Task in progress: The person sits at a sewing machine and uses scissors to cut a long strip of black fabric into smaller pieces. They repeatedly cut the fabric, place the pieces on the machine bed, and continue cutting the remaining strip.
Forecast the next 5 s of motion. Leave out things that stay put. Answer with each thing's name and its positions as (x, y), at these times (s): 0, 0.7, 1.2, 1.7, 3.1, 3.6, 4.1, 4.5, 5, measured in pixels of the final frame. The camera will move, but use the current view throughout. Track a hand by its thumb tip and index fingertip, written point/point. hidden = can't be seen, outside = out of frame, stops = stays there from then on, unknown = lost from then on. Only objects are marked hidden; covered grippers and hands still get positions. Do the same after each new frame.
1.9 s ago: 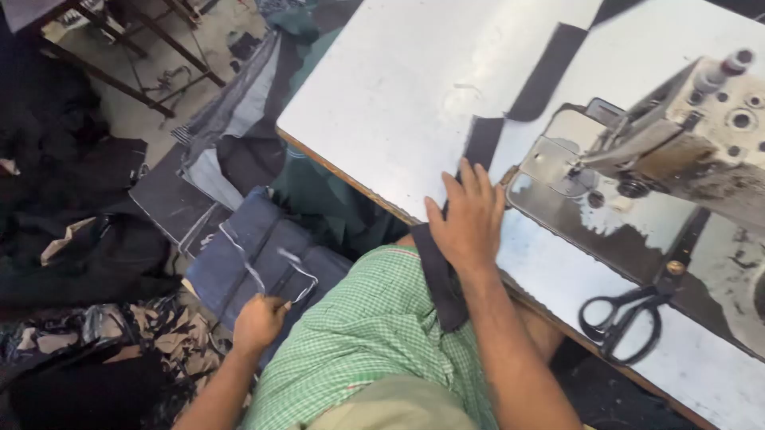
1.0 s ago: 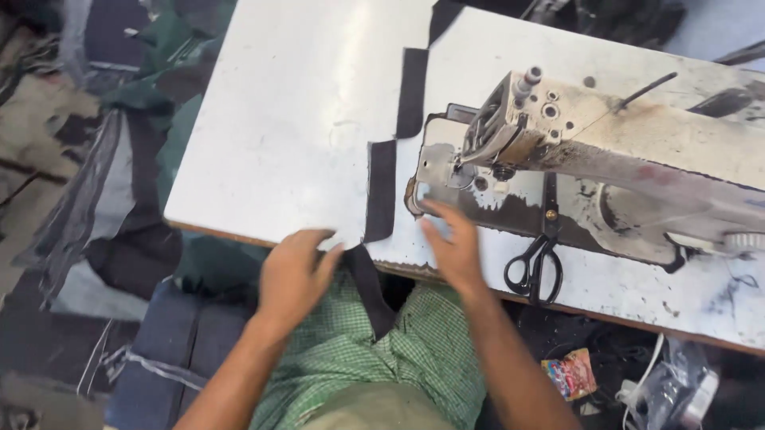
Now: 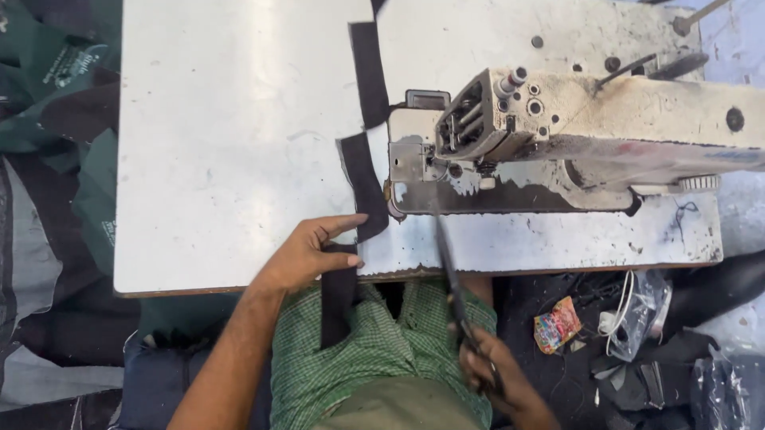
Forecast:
black tailor scissors: (459, 305) (425, 337) (444, 312) (398, 221) (547, 249) (560, 238) stops
black fabric piece: (338, 296) (334, 292) (336, 295) (322, 254) (268, 187) stops
black fabric piece: (365, 185) (374, 195) (370, 194) (385, 242) (390, 225) (422, 305) (434, 343) (442, 376) (460, 362)
black fabric piece: (369, 74) (369, 74) (369, 74) (391, 127) (394, 125) (412, 199) (363, 279) (417, 264) (415, 271)
black fabric piece: (379, 6) hidden hidden (397, 18) (411, 25) (414, 90) (394, 210) (407, 181) (415, 188)
black fabric piece: hidden hidden hidden hidden hidden hidden (416, 100) (392, 68) (399, 78)
left hand: (356, 263)/(367, 219) (362, 272)/(379, 228) (362, 269)/(373, 229) (302, 219)/(299, 199) (385, 257)/(390, 241) (422, 350)/(426, 329) (433, 367)/(400, 348) (441, 294)/(439, 321) (427, 291)/(430, 326)
right hand: (469, 349)/(456, 327) (450, 394)/(425, 358) (444, 373)/(447, 334) (392, 271)/(405, 242) (526, 285)/(555, 258) (415, 270)/(405, 271) (441, 344)/(452, 352) (454, 292)/(452, 311) (467, 291)/(462, 311)

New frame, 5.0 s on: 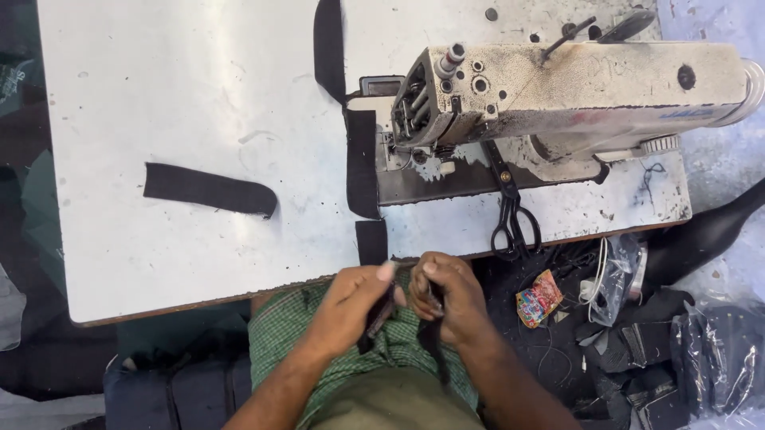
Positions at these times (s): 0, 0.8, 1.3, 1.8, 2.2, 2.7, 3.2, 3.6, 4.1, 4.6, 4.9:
black tailor scissors: (509, 199) (509, 199) (508, 188) (513, 223) (449, 326) (448, 315) (530, 224) (518, 187) (498, 181) stops
black fabric piece: (433, 334) (436, 267) (425, 205) (425, 205) (425, 205) (425, 205) (425, 205) (425, 205) (417, 197) (251, 218) (193, 182)
black fabric piece: (373, 251) (360, 238) (337, 258) (342, 259) (342, 265) (340, 266) (343, 262) (334, 243) (325, 252) (317, 264) (317, 264)
black fabric piece: (362, 165) (361, 155) (356, 149) (360, 149) (362, 150) (359, 151) (359, 152) (345, 152) (333, 152) (313, 146) (313, 146)
black fabric piece: (329, 48) (329, 43) (334, 42) (338, 45) (340, 48) (338, 49) (338, 39) (329, 34) (313, 27) (306, 29) (306, 29)
left hand: (389, 269)/(398, 304) (383, 288)/(387, 280) (357, 241)/(357, 242) (357, 243)/(359, 246) (358, 245)/(359, 250) (355, 245)/(356, 248) (355, 246)/(357, 247) (344, 266)/(342, 256) (362, 307)/(368, 292) (227, 212)/(228, 207) (140, 159)/(139, 164)
right hand: (432, 263)/(430, 284) (437, 265)/(430, 263) (507, 217)/(518, 194) (508, 261)/(505, 239) (488, 384)/(448, 350) (456, 369)/(441, 344) (513, 253)/(521, 241) (503, 224)/(526, 194) (459, 199)/(462, 186) (308, 211)/(304, 203) (247, 187)/(249, 167)

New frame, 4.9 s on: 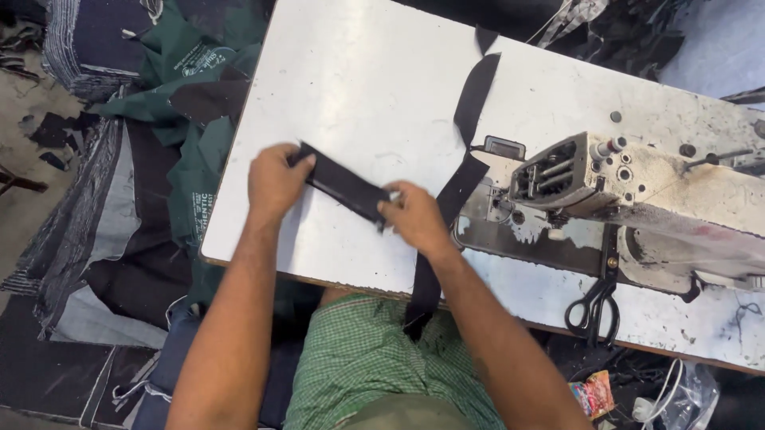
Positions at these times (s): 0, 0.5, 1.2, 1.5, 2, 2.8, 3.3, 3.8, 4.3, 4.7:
chain of linked black fabric strips: (485, 39) (485, 39) (485, 39) hidden hidden (459, 139) (480, 155) (479, 157) (447, 146) (445, 122)
black fabric piece: (339, 198) (342, 198) (315, 201) (317, 211) (337, 215) (337, 215) (337, 215) (337, 215) hidden hidden
black fabric piece: (344, 188) (346, 190) (316, 194) (317, 202) (322, 207) stops
black fabric piece: (424, 293) (424, 293) (424, 293) (426, 295) (471, 350) (489, 384) (493, 416) (496, 358) (451, 288) (334, 181)
black fabric piece: (460, 188) (460, 188) (460, 188) (460, 188) (471, 215) (462, 315) (476, 350) (447, 334) (406, 321) (412, 333)
black fabric piece: (476, 98) (476, 98) (476, 98) (476, 98) (498, 118) (430, 236) (460, 259) (452, 258) (419, 247) (412, 258)
left hand: (317, 157)/(310, 159) (316, 169)/(302, 155) (351, 222)/(340, 192) (366, 242)/(352, 209) (474, 375)/(477, 328) (494, 412)/(460, 385) (470, 310)/(463, 341) (439, 307)/(436, 324) (425, 329)/(421, 326) (452, 359)/(446, 356)
right hand: (380, 207)/(384, 190) (377, 219)/(383, 188) (451, 273)/(455, 260) (418, 337)/(430, 314) (466, 367)/(457, 346) (483, 395)/(494, 386) (484, 322)/(484, 346) (525, 305)/(494, 300) (466, 249)/(462, 240) (385, 170)/(390, 153)

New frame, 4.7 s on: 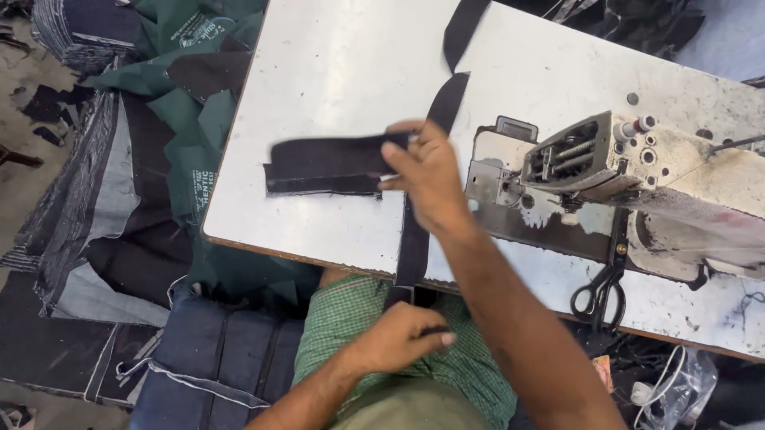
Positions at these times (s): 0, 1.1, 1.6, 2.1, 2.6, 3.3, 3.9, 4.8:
chain of linked black fabric strips: (449, 98) (460, 161) (425, 157) (468, 163) (446, 150) (439, 151) (430, 144) (432, 110)
black fabric piece: (335, 155) (345, 175) stops
black fabric piece: (412, 313) (511, 339) (503, 418) (571, 423) (551, 359) (540, 419) (542, 414) (363, 177)
black fabric piece: (414, 239) (436, 261) (437, 324) (553, 381) (433, 299) (451, 314) (469, 303) (417, 314)
left hand: (452, 340)/(446, 337) (471, 346)/(453, 341) (475, 428)/(448, 408) (600, 357)/(579, 385) (529, 379)/(525, 370) (542, 372)/(542, 364) (525, 342)/(542, 341) (483, 365)/(487, 352)
right hand: (387, 148)/(392, 130) (546, 346)/(576, 317) (492, 425)/(485, 423) (615, 370)/(584, 376) (548, 353)/(550, 382) (558, 359)/(559, 391) (648, 404)/(633, 423) (398, 147)/(398, 130)

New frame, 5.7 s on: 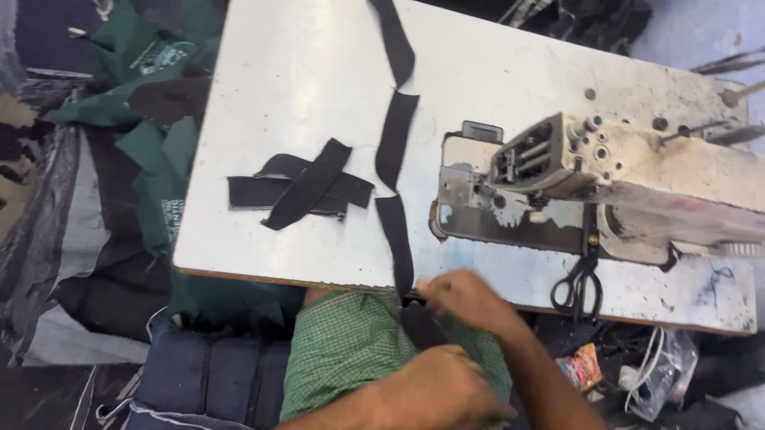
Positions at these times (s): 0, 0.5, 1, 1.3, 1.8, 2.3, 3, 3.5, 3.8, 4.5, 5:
black tailor scissors: (587, 260) (587, 260) (587, 260) (587, 260) (587, 260) (587, 260) (587, 260) (587, 260) (587, 260) (590, 303) (490, 359)
chain of linked black fabric strips: (396, 137) (407, 152) (394, 139) (435, 144) (424, 151) (434, 153) (432, 154) (432, 150) (416, 144) stops
black fabric piece: (423, 326) (462, 340) (488, 375) (527, 402) (494, 377) (539, 412) (497, 402) (532, 332) (502, 253) stops
left hand: (486, 419)/(494, 415) (468, 371)/(474, 301) (481, 394)/(479, 385) (554, 357)/(525, 383) (502, 287)/(496, 319) (475, 349)/(494, 348) (480, 318)/(494, 319) (462, 313)/(474, 304) (438, 261)/(436, 249) (432, 264)/(431, 241) (432, 268)/(431, 232)
right hand: (424, 280)/(438, 300) (454, 362)/(434, 338) (488, 389)/(493, 388) (536, 344)/(523, 341) (531, 295)/(527, 321) (519, 333)/(506, 348) (536, 317)/(526, 333) (516, 336)/(495, 312) (552, 266)/(560, 245) (581, 334)/(572, 322) (501, 418)/(464, 378)

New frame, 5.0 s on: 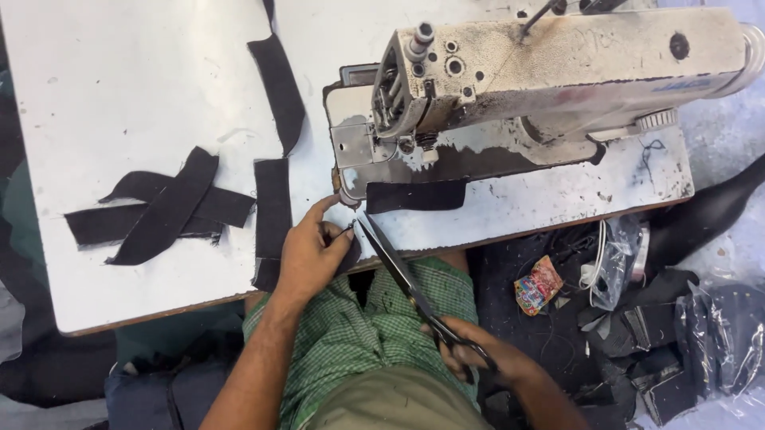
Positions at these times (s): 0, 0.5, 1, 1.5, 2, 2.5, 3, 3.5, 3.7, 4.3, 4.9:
black tailor scissors: (424, 308) (500, 263) (516, 175) (486, 173) stops
chain of linked black fabric strips: (285, 113) (283, 113) (268, 112) (255, 109) (247, 97) (247, 97) (247, 97) (247, 97) (247, 97) (247, 97) (304, 136)
black fabric piece: (167, 209) (167, 209) (167, 209) (167, 209) (167, 209) (172, 216) (138, 187) (169, 197) (155, 200) (154, 222) (137, 231)
black fabric piece: (415, 197) (415, 197) (415, 197) (392, 223) (218, 228) (150, 199) (132, 160) (166, 176) (153, 176) (130, 201) (141, 203)
left hand: (349, 235)/(337, 199) (357, 244)/(347, 207) (403, 270)/(407, 252) (385, 264)/(374, 232) (173, 245)/(177, 240) (137, 241)/(93, 242) (64, 162)/(37, 141) (154, 191)/(120, 170) (131, 189)/(113, 169) (176, 216)/(149, 184) (235, 234)/(216, 207)
right hand: (455, 357)/(420, 328) (502, 300)/(496, 280) (499, 219)/(512, 187) (427, 232)/(420, 218) (274, 199)/(275, 186) (204, 168)/(206, 134) (213, 181)/(211, 144) (223, 218)/(223, 185) (211, 209)/(217, 180) (235, 199)/(231, 180) (350, 304)/(357, 274)

